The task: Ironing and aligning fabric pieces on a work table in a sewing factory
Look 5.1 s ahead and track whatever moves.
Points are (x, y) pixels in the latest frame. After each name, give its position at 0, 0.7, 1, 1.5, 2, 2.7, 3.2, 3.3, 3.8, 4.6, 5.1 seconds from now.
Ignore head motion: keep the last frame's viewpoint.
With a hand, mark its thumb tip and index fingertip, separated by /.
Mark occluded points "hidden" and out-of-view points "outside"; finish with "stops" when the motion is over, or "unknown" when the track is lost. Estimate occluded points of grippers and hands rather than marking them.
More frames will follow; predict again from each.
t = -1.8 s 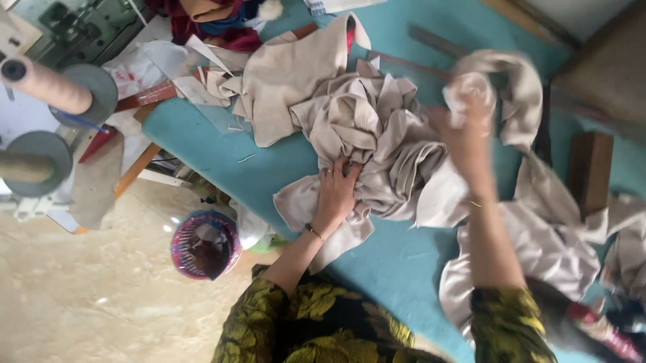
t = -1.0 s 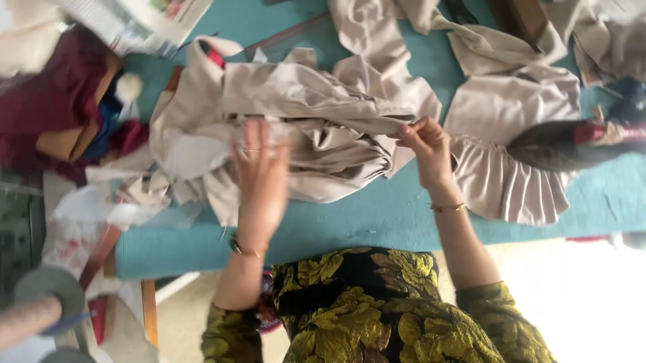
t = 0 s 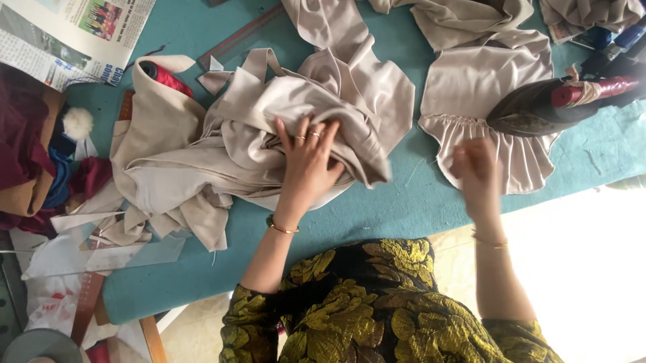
left hand: (340, 165)/(337, 125) (359, 162)/(352, 161) (359, 164)/(360, 166) (357, 168)/(364, 171) (362, 170)/(363, 175) (358, 170)/(361, 174) (365, 173)/(365, 174) (362, 173)/(362, 174) (358, 173)/(358, 169) (362, 172)/(359, 174) (349, 166)/(351, 168)
right hand: (458, 150)/(459, 150) (371, 148)/(366, 152) (371, 162)/(376, 156) (404, 143)/(393, 158) (373, 157)/(374, 159) (367, 166)/(372, 168) (373, 166)/(376, 164) (372, 167)/(372, 165) (372, 167)/(371, 163) (371, 168)/(371, 169) (409, 178)/(406, 178)

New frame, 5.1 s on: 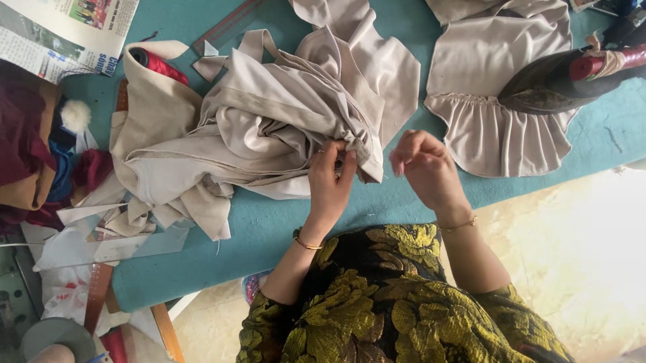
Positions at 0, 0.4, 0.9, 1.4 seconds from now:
crumpled beige satin garment: (273, 129) (272, 130) (281, 127) (329, 116)
left hand: (349, 149)/(351, 151) (336, 122)/(339, 119) (298, 94)/(304, 94) (299, 105)/(307, 88)
right hand: (412, 159)/(408, 160) (422, 179)/(419, 177) (460, 192)/(467, 183) (486, 186)/(490, 183)

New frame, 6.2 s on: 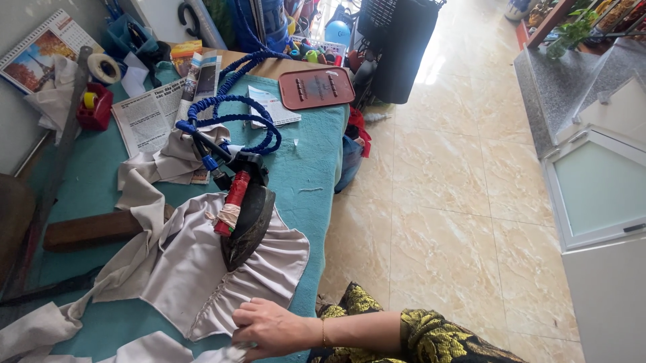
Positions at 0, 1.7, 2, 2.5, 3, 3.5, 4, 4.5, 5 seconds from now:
crumpled beige satin garment: (217, 357) outside outside outside outside outside outside outside outside
right hand: (237, 361)/(236, 344) outside (255, 340)/(255, 342) (252, 333)/(257, 336) (279, 321)/(285, 326) (277, 329)/(286, 328) (295, 309)/(316, 313) (331, 270)/(343, 277) (383, 239)/(384, 231)

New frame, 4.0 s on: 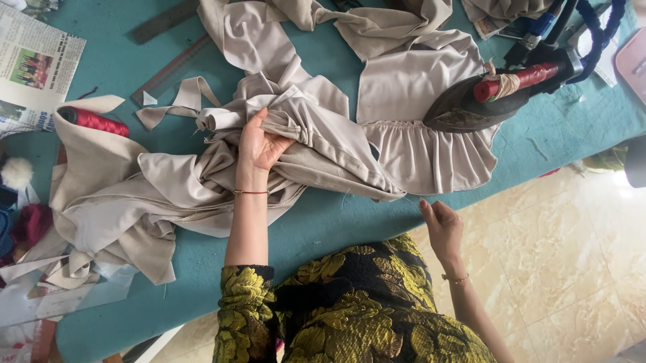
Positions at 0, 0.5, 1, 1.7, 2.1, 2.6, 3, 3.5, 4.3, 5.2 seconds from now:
crumpled beige satin garment: (247, 161) (248, 159) (258, 142) (239, 161) (231, 166) (236, 163) (235, 164) (236, 163) (263, 143) (301, 137)
left hand: (265, 105)/(285, 106) (236, 96)/(259, 93) (249, 89)/(255, 89) (303, 191)/(292, 165) (296, 176)/(286, 155) (316, 178)/(311, 156) (316, 176)/(311, 156) (312, 183)/(310, 161) (340, 180)/(334, 170) (318, 178)/(308, 163)
right hand: (422, 202)/(429, 222) (469, 214)/(468, 229) (522, 248)/(527, 244) (378, 174)/(378, 173) (327, 180)/(335, 165) (334, 167)/(339, 163) (325, 174)/(331, 164) (328, 175)/(332, 177) (376, 169)/(372, 168) (384, 190)/(386, 191)

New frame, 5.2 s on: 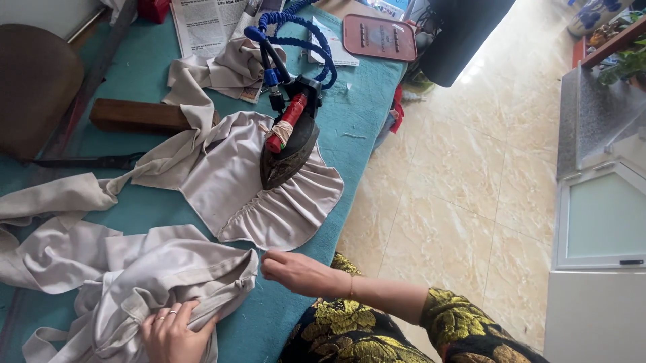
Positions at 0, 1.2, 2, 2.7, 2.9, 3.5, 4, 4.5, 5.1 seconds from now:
crumpled beige satin garment: (161, 302) (142, 343) (143, 350) (142, 346) (137, 351) (143, 331) (150, 331) (124, 362) outside
left hand: (217, 308)/(198, 305) (204, 306)/(170, 309) (116, 320)/(112, 326) (221, 282)/(208, 268) (285, 257)/(273, 246) (259, 273)/(258, 278) (259, 300)/(254, 297) (211, 314)/(207, 311) (215, 306)/(221, 308)
right hand: (263, 276)/(267, 274) (302, 232)/(311, 223) (312, 218)/(327, 224) (306, 230)/(315, 236) (303, 235)/(315, 240) (301, 236)/(307, 238) (287, 281)/(266, 249) (262, 250)/(261, 247) (226, 297)/(218, 292)

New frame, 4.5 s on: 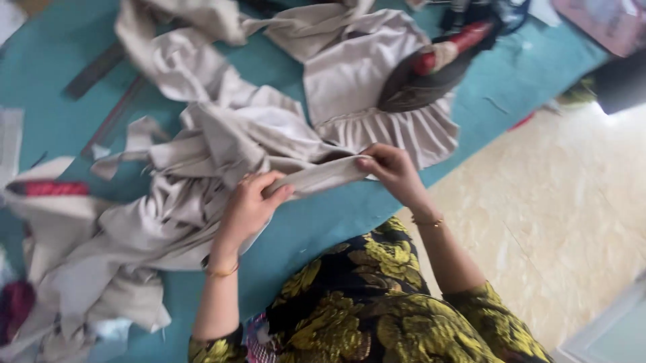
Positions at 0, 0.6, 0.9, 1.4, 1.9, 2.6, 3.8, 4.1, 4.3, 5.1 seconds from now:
crumpled beige satin garment: (212, 182) (203, 196) (205, 195) (208, 191) (208, 193) (206, 191) (212, 191) (214, 190) (214, 190) (218, 196)
left hand: (293, 187)/(289, 183) (297, 183)/(300, 188) (298, 182)/(302, 187) (290, 180)/(295, 187) (274, 175)/(279, 181) (330, 207)/(332, 182) (298, 214)/(302, 203) (293, 234)/(299, 230) (289, 238)/(296, 238) (305, 222)/(285, 188)
right hand: (358, 161)/(357, 158) (314, 181)/(311, 173) (324, 176)/(322, 173) (390, 158)/(385, 160) (359, 178)/(356, 164) (333, 200)/(335, 201) (382, 167)/(381, 159) (316, 183)/(320, 171) (317, 175)/(321, 171) (337, 164)/(338, 154)

